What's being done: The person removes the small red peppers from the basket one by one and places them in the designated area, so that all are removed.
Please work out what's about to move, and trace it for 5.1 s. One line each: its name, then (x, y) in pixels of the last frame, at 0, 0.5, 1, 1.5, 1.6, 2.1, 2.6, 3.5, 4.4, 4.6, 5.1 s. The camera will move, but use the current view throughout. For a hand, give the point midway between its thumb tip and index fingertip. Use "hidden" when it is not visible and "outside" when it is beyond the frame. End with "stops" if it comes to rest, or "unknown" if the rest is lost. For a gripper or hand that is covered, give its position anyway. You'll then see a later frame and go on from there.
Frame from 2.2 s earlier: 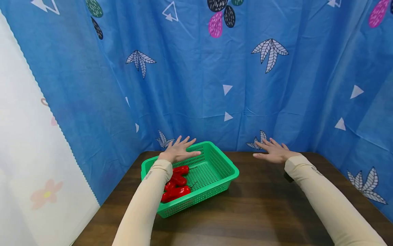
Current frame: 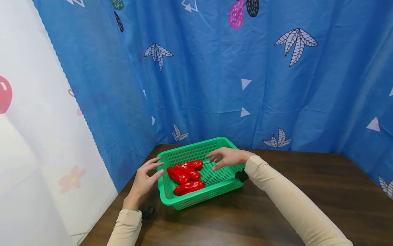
right hand: (208, 165) (206, 168) (204, 170) (199, 172) (198, 173) (197, 178) (198, 183) (199, 187) (203, 187) stops

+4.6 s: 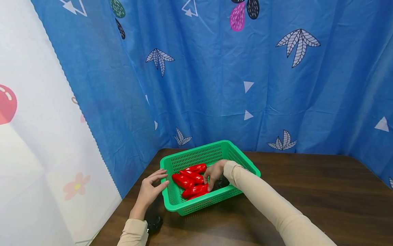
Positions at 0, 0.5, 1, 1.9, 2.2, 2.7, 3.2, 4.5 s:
small red pepper: (197, 191) (198, 191) (199, 189) (200, 183) (200, 180) (203, 172) (206, 171) (223, 161)
right hand: (208, 191) (208, 190) (208, 186) (209, 179) (209, 178) (212, 171) (215, 168) (235, 160)

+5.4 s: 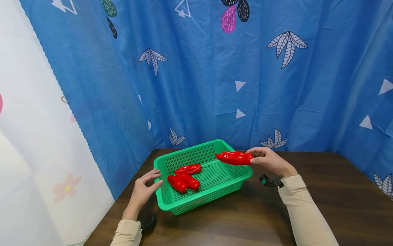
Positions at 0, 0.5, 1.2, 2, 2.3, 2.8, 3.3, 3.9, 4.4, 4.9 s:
small red pepper: (235, 158) (251, 160) (265, 159) (273, 163) (273, 163) (272, 165) (274, 168) (273, 171) stops
right hand: (249, 159) (264, 161) (277, 161) (287, 167) (287, 168) (286, 169) (288, 171) stops

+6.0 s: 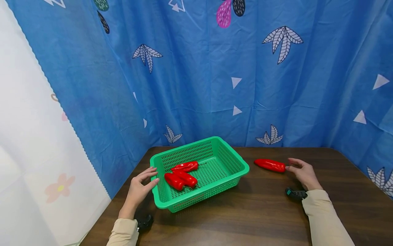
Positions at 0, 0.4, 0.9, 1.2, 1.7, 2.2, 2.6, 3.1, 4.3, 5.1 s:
right hand: (290, 164) (293, 160) (289, 153) (286, 147) (270, 144) (245, 151) (232, 152) (218, 157) (202, 171) (198, 181)

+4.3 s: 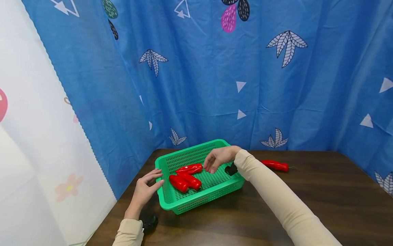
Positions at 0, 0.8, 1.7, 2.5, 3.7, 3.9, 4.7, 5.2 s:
right hand: (207, 173) (203, 183) (205, 191) stops

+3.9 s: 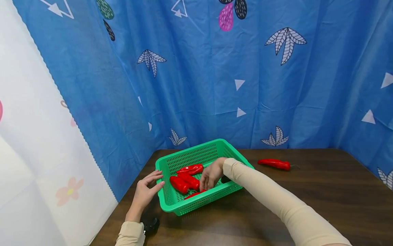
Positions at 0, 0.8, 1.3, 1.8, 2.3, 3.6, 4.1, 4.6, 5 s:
small red pepper: (195, 195) (198, 194) (198, 194) (200, 191) (198, 188) (209, 166) (223, 159) (237, 159) (248, 157)
right hand: (205, 193) (205, 194) (204, 193) (206, 188) (206, 183) (219, 163) (233, 157) (250, 157) (262, 155)

